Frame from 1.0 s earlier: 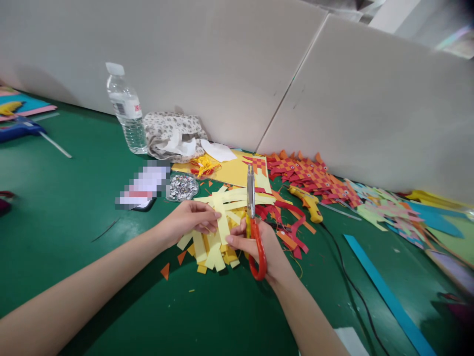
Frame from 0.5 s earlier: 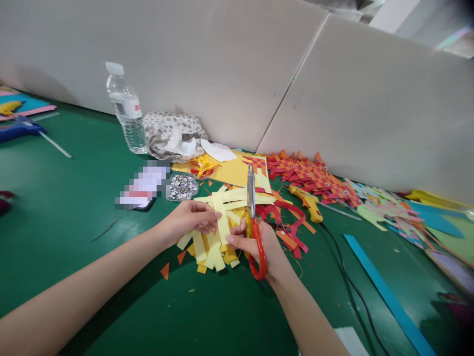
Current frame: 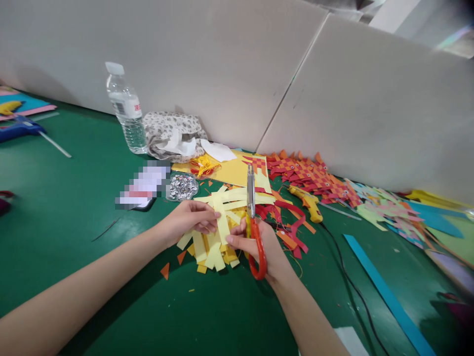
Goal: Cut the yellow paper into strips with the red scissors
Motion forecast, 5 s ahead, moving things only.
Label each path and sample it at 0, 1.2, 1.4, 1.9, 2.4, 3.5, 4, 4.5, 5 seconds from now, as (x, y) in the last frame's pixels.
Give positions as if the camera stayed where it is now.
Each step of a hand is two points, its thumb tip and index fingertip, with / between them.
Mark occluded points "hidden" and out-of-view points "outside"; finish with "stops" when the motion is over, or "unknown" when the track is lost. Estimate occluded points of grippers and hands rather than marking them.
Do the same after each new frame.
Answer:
red and yellow handled scissors: (253, 222) (248, 225) (248, 224) (270, 212) (275, 211) (260, 221) (258, 219) (271, 215) (280, 213)
pale yellow paper strip: (222, 223) (216, 220) (212, 213) (239, 222) (249, 229) (235, 225) (229, 221) (234, 222) (238, 219)
left hand: (222, 214)/(217, 221) (210, 194)/(208, 201) (205, 190)/(203, 195) (199, 197)/(205, 183) (219, 202)/(220, 202) (235, 217)/(229, 202) (228, 216)/(223, 207) (233, 221)/(224, 219) (233, 220)/(226, 220)
right hand: (226, 240)/(244, 230) (224, 244)/(240, 233) (223, 244)/(239, 233) (247, 220)/(259, 220) (255, 217)/(263, 217) (233, 239)/(249, 227) (234, 233)/(248, 226) (241, 225)/(260, 220) (251, 216)/(266, 218)

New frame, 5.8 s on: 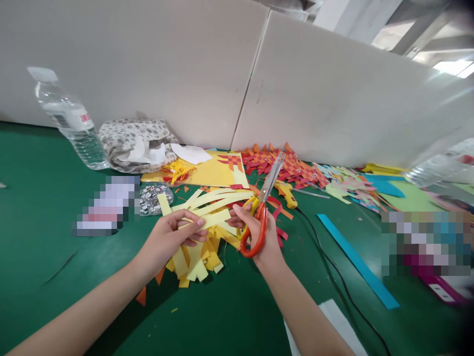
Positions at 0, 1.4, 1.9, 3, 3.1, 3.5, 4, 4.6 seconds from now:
pale yellow paper strip: (210, 219) (215, 212) (212, 210) (215, 209) stops
left hand: (206, 219)/(198, 225) (199, 216)/(187, 222) (196, 212)/(190, 211) (200, 216)/(193, 216) stops
right hand: (235, 206)/(245, 211) (240, 206)/(253, 209) stops

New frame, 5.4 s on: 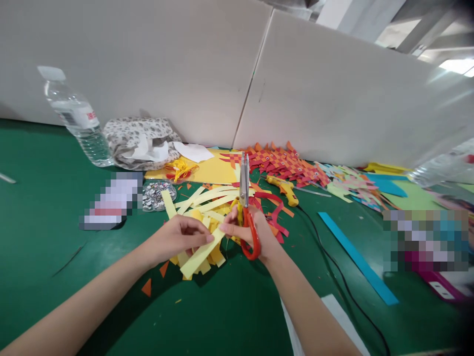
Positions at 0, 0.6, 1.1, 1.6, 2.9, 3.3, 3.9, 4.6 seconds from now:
red and yellow handled scissors: (246, 208) (250, 206) (236, 214) (220, 225) (220, 223) (220, 223) (237, 215) (246, 209)
pale yellow paper strip: (203, 252) (213, 245) (208, 232) (204, 218) (203, 216) (203, 216) (207, 214) (206, 208)
left hand: (215, 238)/(212, 244) (216, 235)/(215, 237) (202, 210)/(199, 211) (193, 204)/(192, 204) (194, 204)/(194, 206) (197, 206)/(195, 208) (196, 203)/(193, 205) (193, 200)/(189, 206)
right hand: (221, 229)/(236, 218) (224, 222)/(237, 216) (218, 225)/(229, 218) (210, 239)/(228, 230) (207, 236)/(231, 235) (207, 236)/(232, 236) (209, 235)/(227, 223) (217, 222)/(234, 217)

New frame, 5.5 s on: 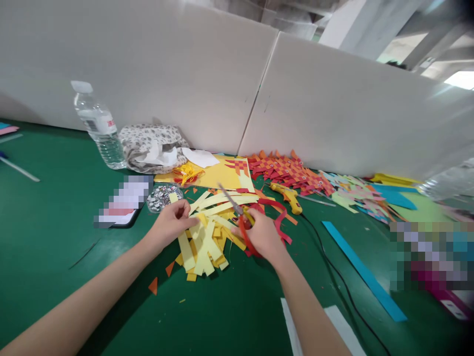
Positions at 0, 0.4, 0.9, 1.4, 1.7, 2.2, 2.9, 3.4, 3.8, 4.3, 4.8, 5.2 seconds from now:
red and yellow handled scissors: (240, 216) (238, 217) (242, 213) (256, 210) (249, 209) (245, 214) (235, 218) (236, 219) (228, 223) (227, 223) (229, 222) (257, 207)
pale yellow paper strip: (222, 222) (220, 221) (230, 221) (231, 226) (226, 237) (218, 228) (210, 221) (210, 222) (203, 227) (202, 226) (201, 226) (216, 212)
left hand: (199, 219)/(183, 218) (215, 230)/(202, 235) (216, 227)/(214, 238) (213, 232)/(225, 220) (214, 223)/(218, 214) (220, 230)/(219, 221) (210, 221)/(206, 208) (212, 221)/(210, 209) (201, 208)/(192, 211) (197, 203)/(194, 199) (192, 199)/(177, 204) (200, 205)/(194, 199)
right hand: (235, 227)/(244, 222) (237, 225)/(238, 220) (235, 223)/(240, 220) (232, 224)/(248, 218) (224, 231)/(240, 219) (220, 227)/(237, 220) (212, 237)/(229, 227) (212, 237)/(227, 227) (207, 243)/(222, 232) (208, 243)/(223, 233) (209, 241)/(224, 232) (235, 215)/(248, 213)

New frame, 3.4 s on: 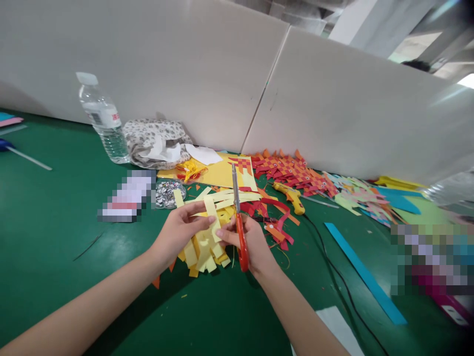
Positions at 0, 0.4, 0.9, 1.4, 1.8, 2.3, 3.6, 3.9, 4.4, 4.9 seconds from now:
red and yellow handled scissors: (239, 218) (232, 221) (230, 221) (233, 220) (262, 206) (271, 202) (261, 206) (260, 205) (266, 204) (258, 207)
pale yellow paper strip: (213, 220) (206, 224) (205, 223) (204, 223) (220, 210) (226, 211) (221, 229) (219, 234) (216, 245) (216, 243)
left hand: (216, 218)/(213, 207) (205, 206)/(196, 208) (201, 200)/(198, 196) (196, 196)/(181, 200) (203, 202)/(197, 196) (211, 214)/(210, 215) (217, 232)/(214, 230) (217, 237)/(214, 237) (223, 241)/(217, 243) (224, 239)/(217, 240)
right hand: (215, 235)/(230, 225) (210, 240)/(225, 230) (210, 241)/(226, 231) (212, 238)/(227, 230) (238, 213)/(251, 212) (245, 209)/(260, 208) (237, 220)/(251, 213) (234, 220)/(249, 214) (239, 214)/(252, 212) (231, 222)/(248, 216)

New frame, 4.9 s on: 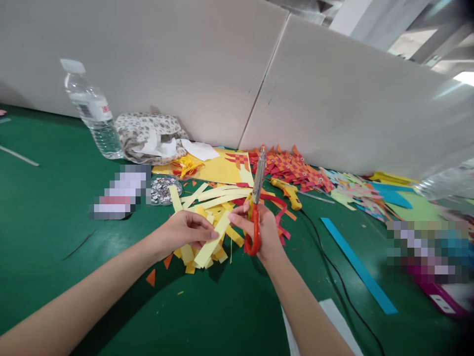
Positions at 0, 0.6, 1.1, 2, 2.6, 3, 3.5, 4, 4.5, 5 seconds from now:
red and yellow handled scissors: (256, 203) (257, 202) (258, 202) (277, 198) (250, 206) (240, 210) (228, 218) (233, 215) (231, 217) (223, 224)
pale yellow paper strip: (213, 239) (214, 240) (214, 240) (226, 220) (212, 250) (208, 237) (205, 221) (209, 220) (204, 207) (199, 204)
left hand: (221, 235)/(214, 236) (221, 237)/(215, 237) (220, 238)/(216, 234) (222, 237)/(214, 244) (222, 234)/(220, 236) (211, 210)/(206, 213) (196, 195)/(190, 197) (202, 201)/(200, 202) (205, 205)/(199, 204) (198, 198)/(191, 201)
right hand: (228, 218)/(246, 212) (229, 217)/(247, 211) (230, 215)/(248, 210) (249, 203)/(264, 205) (226, 223)/(241, 215) (225, 218)/(235, 217) (218, 230)/(233, 226) (213, 235)/(227, 223) (216, 228)/(232, 224) (211, 233)/(229, 227)

